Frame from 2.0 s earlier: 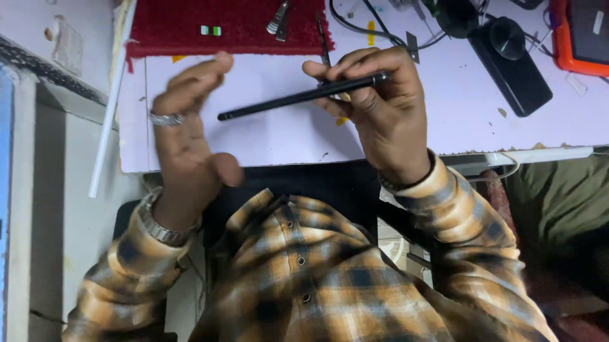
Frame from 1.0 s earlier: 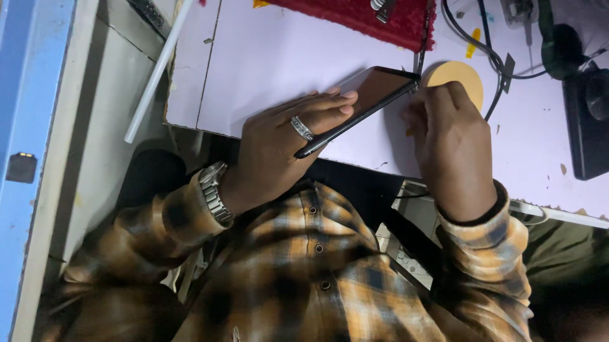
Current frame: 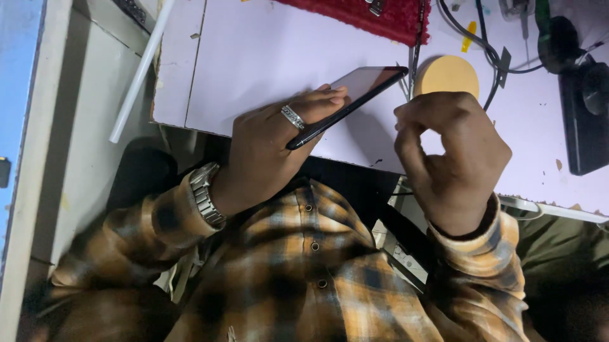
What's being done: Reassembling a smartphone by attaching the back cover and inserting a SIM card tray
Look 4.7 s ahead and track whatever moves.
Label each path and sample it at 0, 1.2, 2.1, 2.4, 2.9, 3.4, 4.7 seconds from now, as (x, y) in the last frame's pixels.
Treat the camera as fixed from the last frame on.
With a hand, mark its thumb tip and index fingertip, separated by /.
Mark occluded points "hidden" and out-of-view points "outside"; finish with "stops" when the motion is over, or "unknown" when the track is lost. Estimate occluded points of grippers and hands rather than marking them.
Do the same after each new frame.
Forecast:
left hand: (332, 121)/(342, 101) (331, 120)/(342, 98) (335, 120)/(340, 99) (332, 121)/(342, 99) (328, 123)/(341, 98) (329, 125)/(343, 97) (338, 134)/(344, 116)
right hand: (409, 111)/(410, 117) (349, 125)/(336, 132) (349, 124)/(342, 130) (349, 128)/(344, 131) (352, 128)/(342, 134) (350, 122)/(340, 130) (376, 138)/(373, 142)

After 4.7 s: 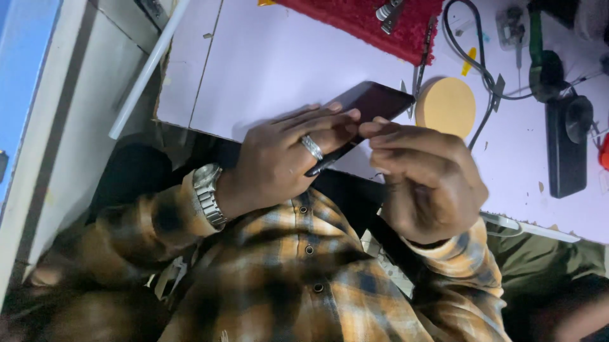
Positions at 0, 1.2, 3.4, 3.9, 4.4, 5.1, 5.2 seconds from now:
black Huawei smartphone: (360, 118) (349, 155) (238, 30) (241, 25) (273, 37) (312, 43) (316, 41)
SIM tray with green and white cards: hidden outside outside outside (361, 1) (438, 131) (462, 136)
silver nail clipper: (389, 14) (389, 14) (389, 14) (389, 14) (389, 24) (391, 40) (391, 40)
left hand: (343, 144)/(352, 127) (351, 174)/(356, 171) (247, 54)/(234, 20) (252, 52)/(234, 10) (273, 62)/(258, 43) (315, 66)/(293, 4) (325, 74)/(328, 34)
right hand: (391, 153)/(386, 156) (382, 159)/(370, 94) (341, 10)/(346, 14) unknown

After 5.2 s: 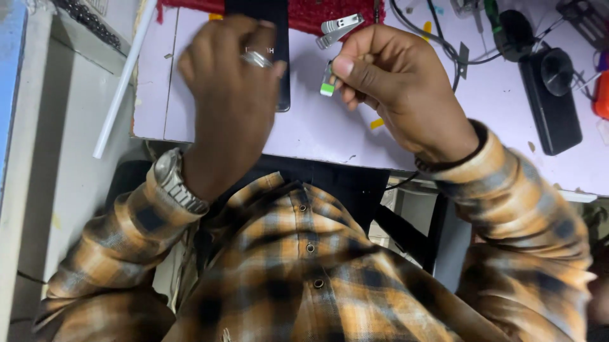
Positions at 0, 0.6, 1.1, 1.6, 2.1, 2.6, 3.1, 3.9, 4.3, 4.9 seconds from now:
SIM tray with green and white cards: (329, 80) (381, 66) (391, 57) (336, 41) (358, 53) (361, 56) (355, 65) (359, 86) (353, 87) (382, 70)
left hand: (280, 70)/(269, 32) (346, 91)/(355, 65) (349, 101)/(362, 75) (343, 103)/(356, 80) (344, 108)/(355, 87) (343, 107)/(355, 84) (335, 109)/(353, 93) (333, 123)/(349, 125) (331, 116)/(343, 116) (339, 115)/(357, 95)
right hand: (335, 64)/(342, 69) (373, 70)/(376, 71) (371, 85)/(381, 81) (367, 91)/(377, 81) (363, 95)/(378, 87) (360, 93)/(382, 82) (363, 120)/(373, 90) (358, 136)/(360, 100) (352, 131)/(363, 110) (368, 120)/(385, 95)

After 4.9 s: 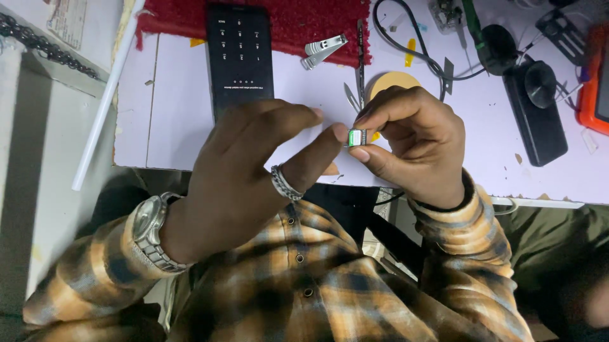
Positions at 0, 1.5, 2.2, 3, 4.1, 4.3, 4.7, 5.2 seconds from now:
black Huawei smartphone: (241, 68) (241, 68) (241, 68) (241, 68) (222, 53) (223, 58) stops
SIM tray with green and white cards: (352, 138) (348, 148) (350, 148) (357, 127) (314, 123) (301, 126) (297, 127) (294, 138)
left hand: (323, 144)/(338, 131) (344, 149)/(350, 145) (338, 157)/(333, 120) (305, 136)/(210, 29) (223, 104)/(163, 12) (224, 103)/(160, 10) (221, 102)/(179, 13) (219, 110)/(166, 10)
right hand: (353, 148)/(369, 124) (350, 160)/(362, 133) (348, 160)/(364, 135) (360, 132)/(376, 112) (319, 129)/(325, 113) (308, 129)/(310, 111) (305, 131)/(306, 106) (276, 89)/outside

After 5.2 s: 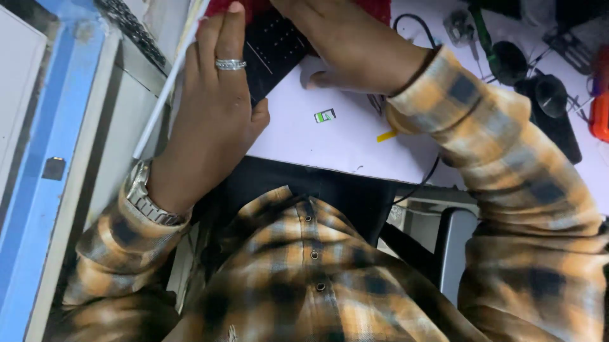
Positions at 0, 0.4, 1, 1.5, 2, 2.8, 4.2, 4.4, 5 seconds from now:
black Huawei smartphone: (272, 51) (270, 46) (390, 88) (347, 81) (329, 66) (380, 36) (356, 52) (358, 51) (360, 49)
black charging cable: (433, 169) (433, 169) (433, 169) (450, 110) (450, 109) (475, 92) (466, 92) (469, 88) (459, 89)
left hand: (260, 99)/(235, 9) (270, 80)/outside (303, 95)/(408, 80) (263, 74)/(376, 65) (248, 65)/(366, 65) (276, 1)/(389, 3) (288, 25)/(373, 42) (288, 24)/(376, 39) (256, 34)/(380, 48)
right hand: (306, 86)/outside (307, 62)/outside (340, 203)/(392, 87) (352, 209)/(313, 198) (352, 217)/(348, 221) (390, 128)/(352, 138) (372, 131)/(356, 137) (372, 129)/(355, 135) (359, 133)/(342, 142)

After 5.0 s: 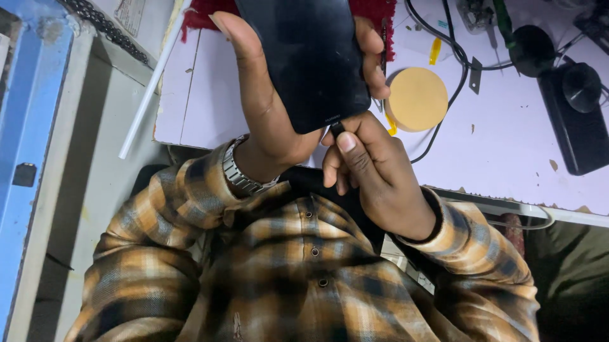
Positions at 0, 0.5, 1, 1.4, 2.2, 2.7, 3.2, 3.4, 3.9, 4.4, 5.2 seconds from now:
black Huawei smartphone: (306, 52) (307, 52) (296, 31) (310, 26) (291, 44) (295, 47) (297, 49) (291, 49) (297, 48) (297, 50) (300, 53)
left hand: (220, 30)/(360, 44) (228, 44)/(375, 69) (220, 55)/(382, 86) (218, 46)/(391, 15) (183, 12)/(367, 30) (185, 19)/(368, 33) (188, 22)/(370, 36) (184, 20)/(367, 31) (186, 18)/outside (198, 27)/outside (202, 30)/outside
right hand: (345, 137)/(329, 146) (346, 138)/(330, 147) (340, 147)/(324, 151) (339, 146)/(319, 148) (333, 151)/(315, 155) (332, 153)/(311, 161) (332, 153)/(312, 161) (334, 153)/(325, 162) (332, 151)/(324, 159) (334, 154)/(317, 154) (334, 151)/(314, 152)

